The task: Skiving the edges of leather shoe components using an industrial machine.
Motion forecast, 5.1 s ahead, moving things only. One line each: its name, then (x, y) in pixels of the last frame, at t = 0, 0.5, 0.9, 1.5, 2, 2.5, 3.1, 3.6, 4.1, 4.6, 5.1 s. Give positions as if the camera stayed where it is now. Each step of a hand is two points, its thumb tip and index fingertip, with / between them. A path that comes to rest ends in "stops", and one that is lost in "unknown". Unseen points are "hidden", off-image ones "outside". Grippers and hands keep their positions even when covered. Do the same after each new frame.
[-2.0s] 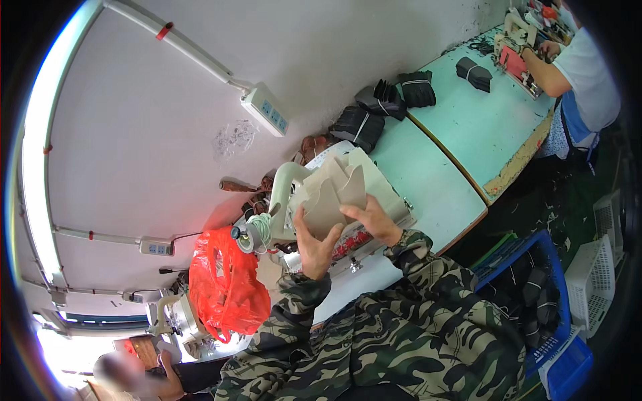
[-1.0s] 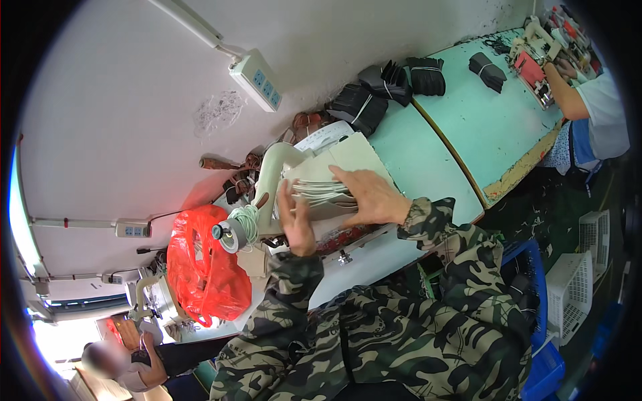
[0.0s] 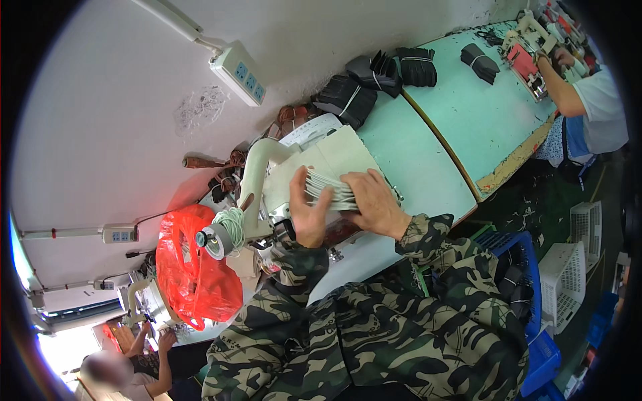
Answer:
stack of beige leather pieces: (330, 192) (313, 286) (272, 286) stops
beige leather piece: hidden hidden hidden hidden (263, 266) (313, 184) (313, 184) (313, 184) hidden hidden hidden
beige leather piece: hidden hidden hidden hidden hidden hidden (273, 280) (287, 253) (317, 184) (317, 184) hidden
beige leather piece: hidden hidden hidden hidden hidden hidden hidden hidden hidden (272, 263) (315, 179)
left hand: (326, 187)/(304, 168) (335, 304)/(323, 259) (280, 285)/(278, 278) (276, 281)/(270, 274) (274, 253)/(276, 253) (278, 283)/(273, 276) (277, 272)/(279, 273) (282, 241)/(285, 230) (273, 280)/(269, 276) (272, 242)/(274, 233) (276, 281)/(269, 274)
right hand: (347, 216)/(344, 178) (336, 290)/(324, 260) (303, 304)/(302, 284) (310, 292)/(315, 278) (296, 250)/(298, 241) (334, 219)/(327, 210) (290, 268)/(294, 267) (301, 238)/(298, 218) (309, 251)/(307, 238) (302, 241)/(297, 229) (325, 231)/(319, 221)

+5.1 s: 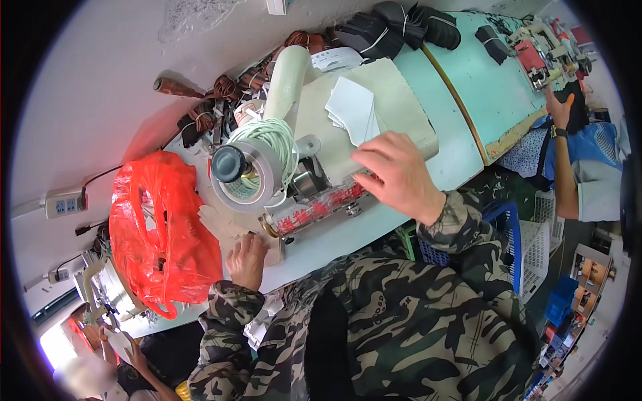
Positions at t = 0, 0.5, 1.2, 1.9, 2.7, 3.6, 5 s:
beige leather piece: hidden (270, 231) (353, 106) (353, 106) hidden hidden hidden
beige leather piece: hidden hidden hidden (318, 198) (353, 107) hidden hidden
beige leather piece: hidden hidden hidden hidden (267, 233) (337, 92) hidden
left hand: (266, 246)/(258, 239) (262, 220)/(260, 214) (265, 248)/(258, 239) (271, 195)/(272, 197) (261, 213)/(260, 209) (269, 247)/(263, 241) (276, 254)/(269, 246)
right hand: (361, 175)/(359, 162) (328, 203)/(325, 187) (345, 175)/(343, 159) (323, 184)/(313, 158) (324, 205)/(317, 186) (357, 130)/(353, 107) (372, 142)/(370, 131)

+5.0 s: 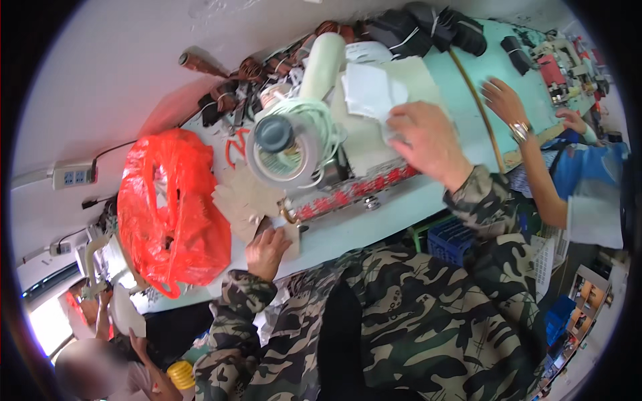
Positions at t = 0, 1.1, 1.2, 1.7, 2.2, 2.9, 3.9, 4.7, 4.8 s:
beige leather piece: hidden hidden hidden (319, 218) (316, 250) (312, 246) (344, 165) (389, 106) (398, 107)
left hand: (289, 242)/(282, 233) (289, 243)/(280, 235) (282, 237)/(275, 233) (294, 197)/(298, 209) (313, 260)/(313, 248) (305, 252)/(314, 243) (282, 181)/(285, 194) (269, 235)/(264, 227) (270, 246)/(273, 242)
right hand: (398, 138)/(397, 127) (324, 238)/(319, 215) (325, 231)/(321, 206) (328, 213)/(330, 211) (336, 251)/(331, 245) (325, 290)/(313, 282) (356, 154)/(350, 130) (383, 125)/(395, 78) (384, 155)/(392, 115)

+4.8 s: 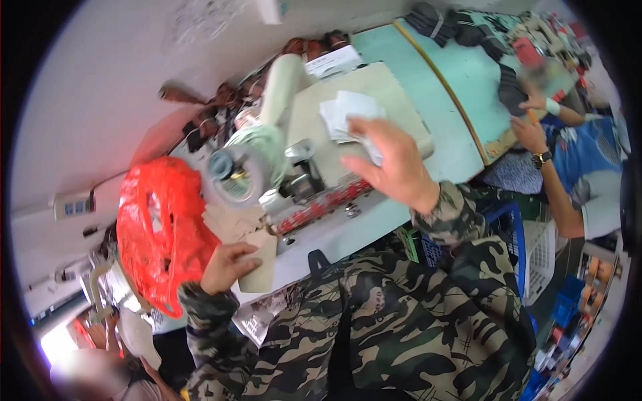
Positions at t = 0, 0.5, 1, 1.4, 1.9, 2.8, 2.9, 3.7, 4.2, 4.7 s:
beige leather piece: (259, 263) (303, 207) (353, 106) (353, 106) hidden hidden hidden hidden hidden hidden
beige leather piece: hidden hidden hidden (275, 224) (347, 102) (361, 119) (361, 119) hidden hidden hidden
beige leather piece: hidden hidden hidden hidden hidden (273, 233) (277, 223) (357, 128) (332, 132) (332, 132)
beige leather piece: hidden hidden hidden hidden hidden hidden hidden hidden (260, 262) (266, 224)
left hand: (257, 261)/(260, 257) (276, 198)/(278, 186) (263, 250)/(258, 243) (270, 206)/(271, 206) (271, 252)/(264, 243) (269, 215)/(271, 225) (277, 203)/(277, 201) (249, 228)/(245, 225) (260, 261)/(261, 254) (279, 200)/(282, 188)
right hand: (348, 164)/(350, 125) (312, 182)/(305, 163) (336, 177)/(335, 163) (316, 200)/(315, 186) (355, 141)/(345, 100) (316, 208)/(311, 184) (317, 201)/(308, 175) (344, 136)/(333, 126) (373, 174)/(368, 159) (320, 195)/(310, 171)

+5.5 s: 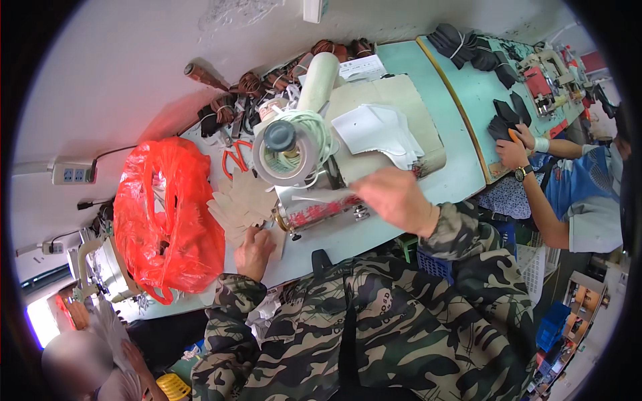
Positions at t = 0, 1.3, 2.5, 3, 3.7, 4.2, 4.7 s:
beige leather piece: hidden (289, 233) (362, 122) (395, 118) (395, 118) (395, 118) hidden
beige leather piece: hidden hidden hidden hidden (279, 256) (285, 214) (395, 110)
left hand: (271, 248)/(265, 235) (286, 219)/(287, 221) (277, 248)/(271, 242) (277, 247)/(269, 231) (278, 255)/(273, 248) (292, 193)/(290, 185) (271, 242)/(262, 237)
right hand: (363, 191)/(356, 179) outside (366, 144)/(365, 91) (355, 204)/(350, 176) (318, 260)/(319, 246) (331, 200)/(328, 180) (399, 158)/(398, 142)

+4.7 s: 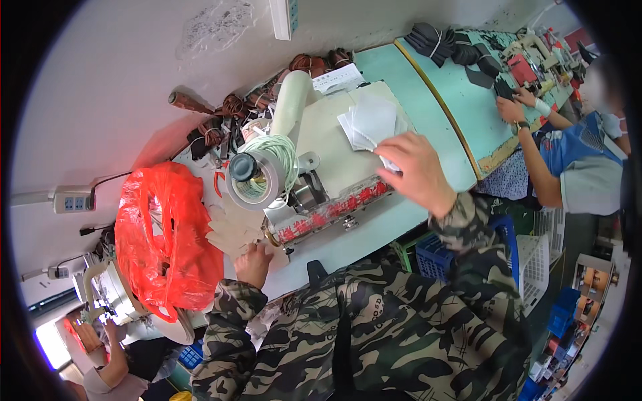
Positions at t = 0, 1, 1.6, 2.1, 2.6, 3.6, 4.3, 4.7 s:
beige leather piece: hidden (289, 257) (270, 229) (331, 176) (368, 122) hidden hidden hidden
beige leather piece: hidden hidden hidden hidden (263, 247) (375, 114) stops
left hand: (268, 255)/(260, 252) (280, 259)/(280, 262) (274, 211)/(271, 210) (261, 211)/(257, 209) (268, 261)/(267, 260) (281, 264)/(272, 255) (289, 271)/(280, 263) (284, 273)/(282, 265)
right hand: (381, 166)/(377, 151) (297, 259)/(299, 255) (316, 204)/(312, 174) (343, 166)/(337, 142) (339, 217)/(336, 199) (368, 177)/(368, 159) (321, 262)/(319, 251) (310, 269)/(307, 256)

